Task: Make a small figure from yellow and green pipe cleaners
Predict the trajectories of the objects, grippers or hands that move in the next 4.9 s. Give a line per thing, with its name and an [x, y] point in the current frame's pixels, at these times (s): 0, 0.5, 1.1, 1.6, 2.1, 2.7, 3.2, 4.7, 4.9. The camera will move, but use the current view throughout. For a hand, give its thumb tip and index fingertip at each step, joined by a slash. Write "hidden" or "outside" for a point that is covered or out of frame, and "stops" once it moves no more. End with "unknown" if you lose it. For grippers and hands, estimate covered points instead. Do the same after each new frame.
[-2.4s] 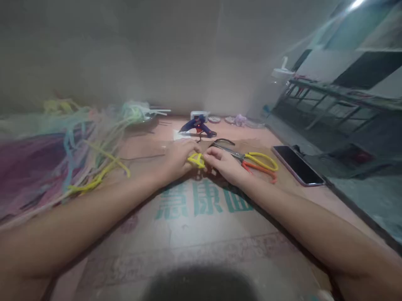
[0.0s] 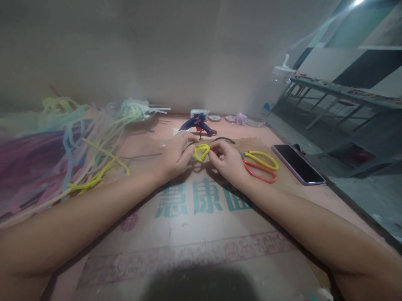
left hand: [192, 146]/[197, 144] [203, 154]/[199, 150] [201, 156]/[202, 149] [201, 154]/[200, 156] [199, 152]/[199, 156] [198, 153]/[199, 157] [200, 157]/[198, 160] [200, 154]/[200, 155] [201, 155]/[200, 157]
right hand: [208, 152]/[209, 152] [205, 156]/[205, 156] [205, 155]/[205, 155] [205, 156]/[203, 155] stops

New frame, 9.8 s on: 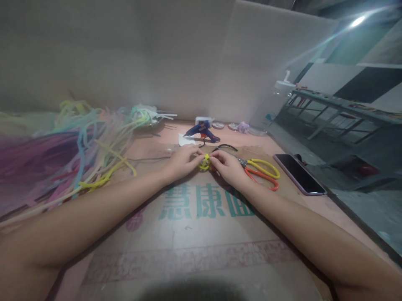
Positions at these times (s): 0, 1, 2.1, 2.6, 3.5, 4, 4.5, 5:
yellow pipe cleaner figure: [205, 162] [203, 156] [208, 153] [203, 155] [202, 158] [204, 161] [205, 163] [202, 157]
left hand: [203, 157]/[203, 160] [204, 151]/[197, 154] [204, 156]/[208, 151] [196, 154]/[208, 146] [198, 155]/[208, 152] [199, 155]/[209, 155] [204, 158]/[206, 160] [201, 152]/[203, 154]
right hand: [210, 159]/[208, 161] [208, 157]/[210, 162] [210, 157]/[210, 160] [211, 153]/[209, 158] [211, 156]/[210, 155] [207, 159]/[213, 157] [210, 162]/[210, 161] [218, 150]/[216, 157]

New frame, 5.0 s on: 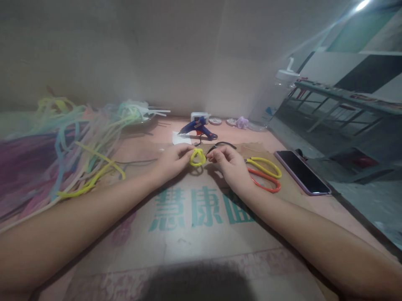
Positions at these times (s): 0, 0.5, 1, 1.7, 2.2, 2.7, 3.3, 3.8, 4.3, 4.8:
yellow pipe cleaner figure: [198, 157] [194, 150] [203, 153] [206, 151] [202, 156] stops
left hand: [195, 152]/[199, 154] [191, 146]/[195, 147] [191, 149]/[197, 146] [191, 148]/[191, 148] [195, 149]/[192, 154] [194, 152]/[192, 153] [195, 150]/[193, 150] [195, 151]/[197, 155] [198, 153]/[192, 162] [204, 166]/[206, 150]
right hand: [214, 150]/[213, 157] [205, 157]/[201, 157] [208, 155]/[209, 159] [211, 153]/[211, 156] [208, 157]/[208, 160] [205, 158]/[206, 162] [205, 158]/[207, 161] [205, 159]/[206, 162] [206, 158]/[208, 165] [208, 155]/[208, 161]

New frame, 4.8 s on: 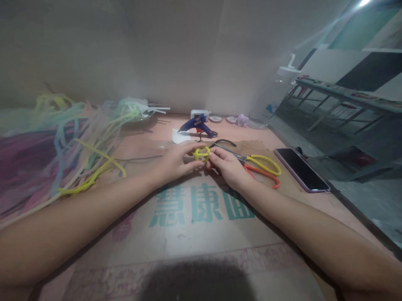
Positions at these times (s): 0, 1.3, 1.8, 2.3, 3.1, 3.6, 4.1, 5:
yellow pipe cleaner figure: [202, 154] [202, 156] [202, 152] [201, 152] [198, 163] [197, 164] stops
left hand: [204, 163]/[206, 147] [199, 163]/[208, 147] [197, 150]/[202, 144] [195, 151]/[204, 142] [194, 145]/[197, 148] [126, 144]/[135, 146] unknown
right hand: [208, 152]/[208, 159] [208, 151]/[208, 157] [204, 155]/[208, 162] [200, 160]/[207, 163] [205, 160]/[202, 157] [205, 162]/[202, 161] [205, 163]/[201, 161] [205, 165]/[200, 164]

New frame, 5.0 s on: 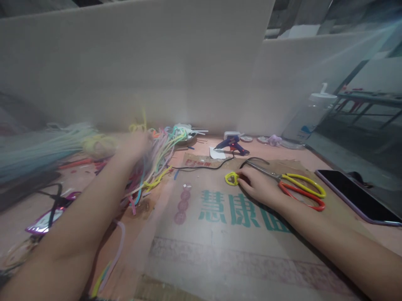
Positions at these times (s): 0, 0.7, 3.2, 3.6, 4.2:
left hand: [151, 144]/[153, 141] [159, 151]/[158, 143] [165, 151]/[164, 150] unknown
right hand: [239, 179]/[235, 177] [239, 180]/[236, 181] [240, 182]/[239, 185] stops

